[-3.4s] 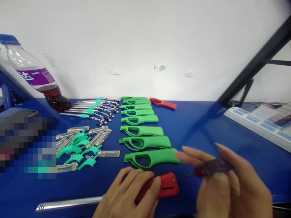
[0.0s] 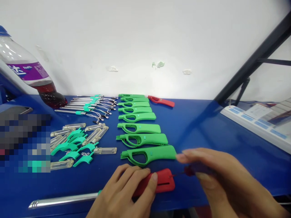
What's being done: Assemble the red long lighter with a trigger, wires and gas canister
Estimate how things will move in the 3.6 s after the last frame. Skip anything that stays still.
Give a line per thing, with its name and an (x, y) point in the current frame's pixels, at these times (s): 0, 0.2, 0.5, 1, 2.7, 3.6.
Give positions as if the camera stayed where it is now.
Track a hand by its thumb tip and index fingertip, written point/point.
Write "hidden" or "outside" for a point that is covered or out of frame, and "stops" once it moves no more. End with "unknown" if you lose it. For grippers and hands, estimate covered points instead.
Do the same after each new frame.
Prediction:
small screwdriver: hidden (193, 175) (199, 168) (195, 176) (190, 174) (190, 173)

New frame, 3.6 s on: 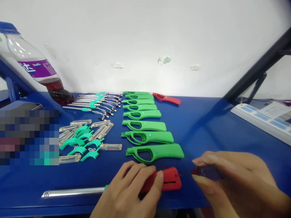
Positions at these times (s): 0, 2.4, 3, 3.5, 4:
red long lighter: (145, 185) hidden hidden (208, 118) (208, 118)

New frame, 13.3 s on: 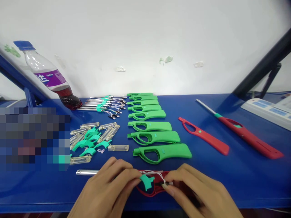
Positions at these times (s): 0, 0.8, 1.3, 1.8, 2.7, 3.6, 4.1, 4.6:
red lighter base shell: (158, 185) (165, 180) (166, 179) (167, 179) (167, 179) (168, 177) stops
metal nozzle tube with wires: (92, 173) (103, 173) (101, 173) (102, 173) (101, 173) (105, 173) stops
teal plastic trigger: (147, 182) (153, 183) (154, 182) stops
left hand: (146, 179)/(145, 172) (134, 182)/(147, 177) (131, 176)/(148, 174) (128, 176)/(147, 175) (129, 177)/(148, 173) (143, 186)/(149, 177) stops
right hand: (164, 183)/(162, 184) (165, 185)/(165, 188) (161, 185)/(166, 181) (164, 184)/(165, 186) (165, 184)/(166, 188) (165, 188)/(165, 192) (171, 187)/(161, 185) (169, 188)/(160, 185)

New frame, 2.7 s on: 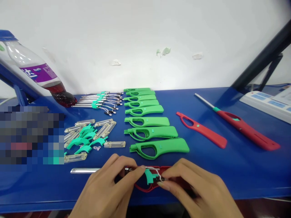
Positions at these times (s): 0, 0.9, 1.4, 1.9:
metal nozzle tube with wires: (96, 171) (101, 170) stops
left hand: (126, 173)/(145, 169) (140, 182)/(146, 172) stops
right hand: (162, 179)/(163, 182) (162, 183)/(162, 187) (167, 182)/(158, 180) (166, 183)/(157, 181)

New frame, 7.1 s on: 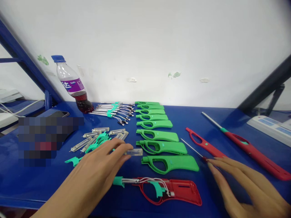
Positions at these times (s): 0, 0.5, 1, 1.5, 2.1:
small screwdriver: (204, 159) (183, 141) stops
clear gas canister: (134, 152) (148, 158) (175, 149) (163, 152) (149, 150)
left hand: (129, 156)/(133, 150) (130, 157)/(136, 141) unknown
right hand: (214, 175)/(210, 162) (156, 157)/(144, 156) (184, 149)/(171, 147) (171, 152)/(158, 151) (153, 148)/(142, 153)

